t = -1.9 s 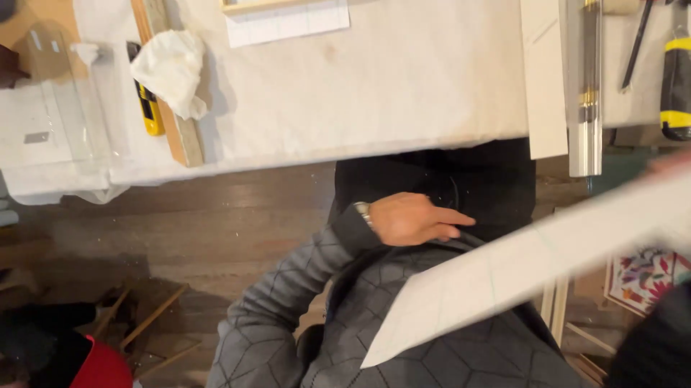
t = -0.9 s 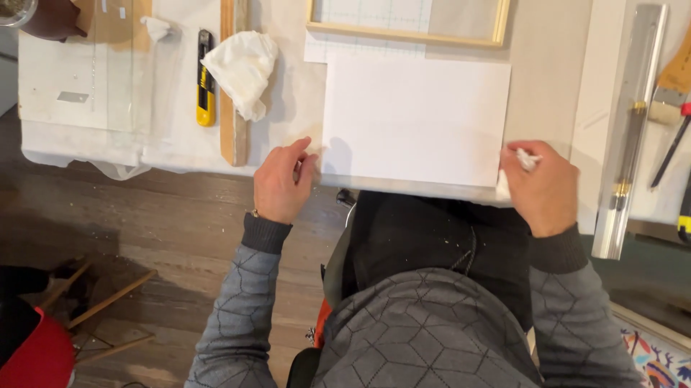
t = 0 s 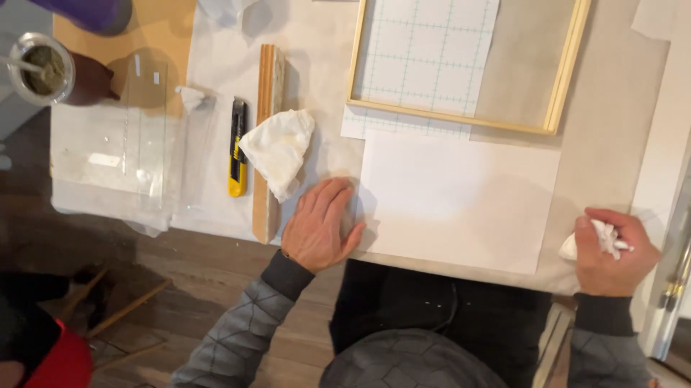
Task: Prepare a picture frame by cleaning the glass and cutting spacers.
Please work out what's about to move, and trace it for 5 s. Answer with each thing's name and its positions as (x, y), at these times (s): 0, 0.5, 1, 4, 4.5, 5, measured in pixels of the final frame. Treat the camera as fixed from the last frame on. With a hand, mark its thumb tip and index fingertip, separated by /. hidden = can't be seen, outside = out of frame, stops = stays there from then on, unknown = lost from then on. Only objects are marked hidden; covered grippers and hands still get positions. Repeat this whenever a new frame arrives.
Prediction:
small crumpled white tissue: (592, 239) (609, 204) (614, 177) hidden hidden hidden
left hand: (359, 224)/(347, 188) (498, 226)/(479, 224) (610, 265)/(578, 254) unknown
right hand: (583, 222)/(589, 223) (586, 221)/(640, 189) (604, 208)/(601, 185) unknown

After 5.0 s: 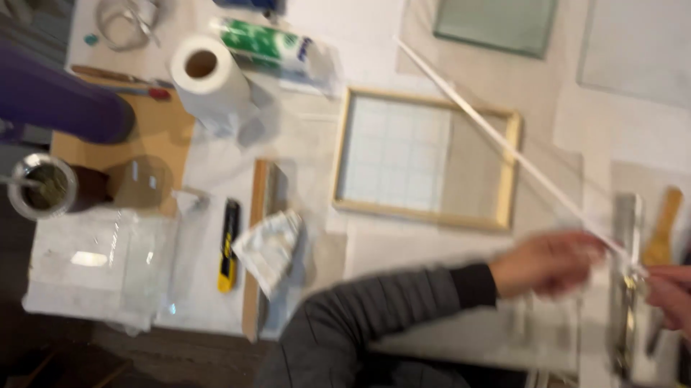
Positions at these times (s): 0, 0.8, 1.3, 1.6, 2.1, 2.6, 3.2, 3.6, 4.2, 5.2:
wooden picture frame with glass: (428, 158) (428, 158) (428, 158) (428, 158) (428, 158) (428, 158) (428, 158) (423, 205) (416, 272) (413, 292)
thin white spacer strip: (516, 154) (476, 350) (427, 358) (445, 329) (458, 208) (416, 233) (430, 222) (502, 250) (426, 294) (426, 311)
left hand: (591, 257)/(613, 252) (343, 324)/(359, 330) (321, 344)/(334, 340) (311, 344)/(318, 337) (323, 321)/(325, 313) (319, 296)/(320, 288) (333, 233)/(318, 207) (332, 237)/(317, 214) (318, 345)/(304, 320) (320, 349)/(305, 321)
right hand: (655, 284)/(646, 282) (619, 374)/(636, 365) (520, 377)/(520, 366) (530, 360)/(529, 351) (550, 254)/(548, 248) (499, 255)/(495, 250) (509, 258)/(508, 251) (514, 259)/(512, 250) (504, 354)/(502, 338) (526, 338)/(522, 332)

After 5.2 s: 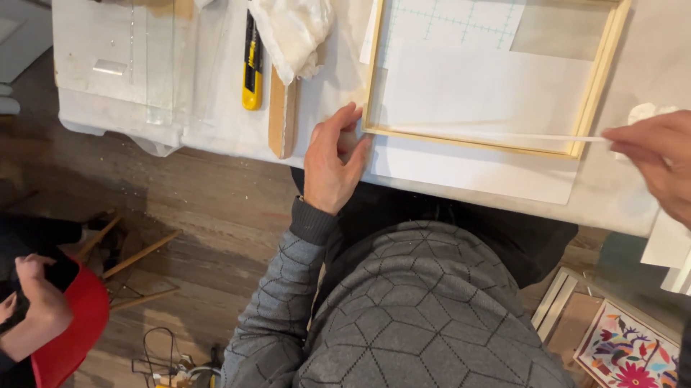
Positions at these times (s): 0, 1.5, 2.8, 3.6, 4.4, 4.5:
thin white spacer strip: (486, 134) (477, 138) (470, 130) (464, 135) stops
left hand: (367, 144)/(351, 103) (371, 131)/(369, 123) (561, 152)/(573, 149) (559, 155)/(568, 152) stops
right hand: (617, 145)/(613, 138) (593, 157)/(591, 146) outside outside outside outside

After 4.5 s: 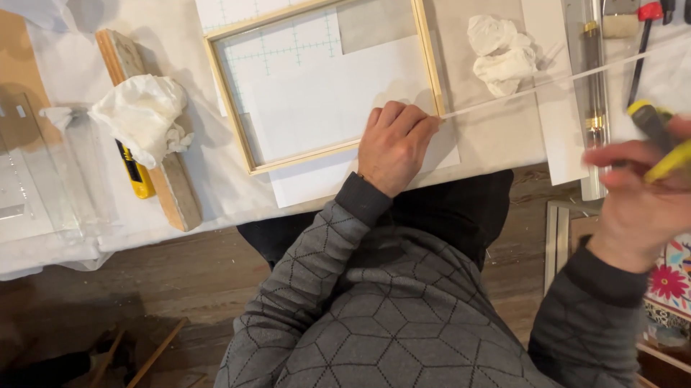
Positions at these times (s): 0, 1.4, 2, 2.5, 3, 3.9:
large black and yellow utility knife: (663, 138) (513, 92) (539, 149) (509, 180) (511, 179) (500, 179)
right hand: (634, 188)/(648, 130) (463, 94)/(467, 80) (469, 133)/(479, 114) (452, 193)/(462, 160) stops

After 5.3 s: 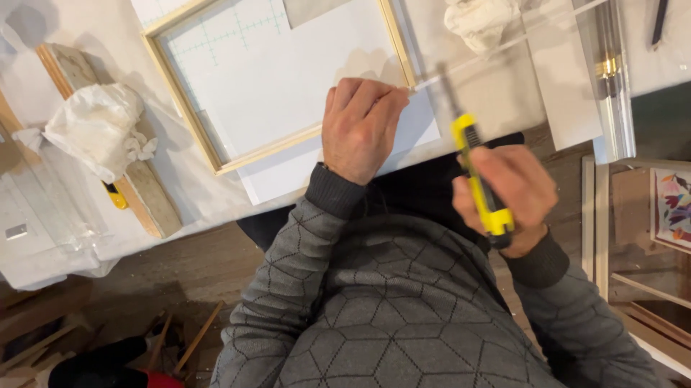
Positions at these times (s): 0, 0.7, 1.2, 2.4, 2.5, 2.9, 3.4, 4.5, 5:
thin white spacer strip: (309, 134) (393, 166) (399, 182) (396, 176) (395, 177) (391, 177) (388, 175) (376, 177) (354, 217)
large black and yellow utility knife: (482, 178) (634, 165) (566, 162) (562, 200) (562, 199) (557, 198) (549, 190) (546, 198) (553, 197)
left hand: (402, 102)/(405, 93) (490, 134)/(498, 122) (498, 137)/(519, 120) (492, 142)/(535, 122) (492, 142)/(536, 123) (489, 141)/(532, 123) (488, 139)/(529, 120) (478, 140)/(513, 109) (450, 185)/(480, 148)
right hand: (460, 174)/(479, 149) (582, 193)/(653, 171) (544, 169)/(576, 150) (546, 212)/(578, 169) (546, 213)/(578, 168) (547, 210)/(571, 167) (543, 207)/(564, 161) (536, 211)/(556, 165) (537, 204)/(563, 179)

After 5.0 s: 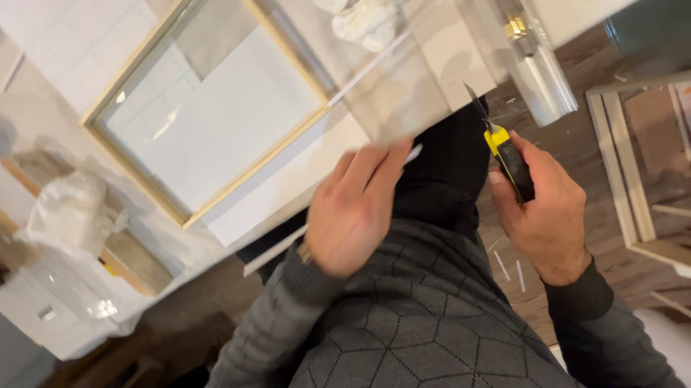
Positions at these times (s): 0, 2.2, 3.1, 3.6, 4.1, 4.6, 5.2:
thin white spacer strip: (302, 232) hidden (272, 243) (260, 62) (180, 53) (182, 46) (187, 44)
large black and yellow utility knife: (509, 162) (450, 106) (416, 162) outside outside outside outside
left hand: (391, 178)/(406, 138) outside (339, 242)/(334, 222) (164, 164)/(103, 160) (123, 124)/(75, 117) (133, 114)/(82, 102) (133, 111)/(84, 95)
right hand: (495, 171)/(514, 141) (434, 127)/(448, 112) (388, 184)/(396, 164) outside outside outside outside

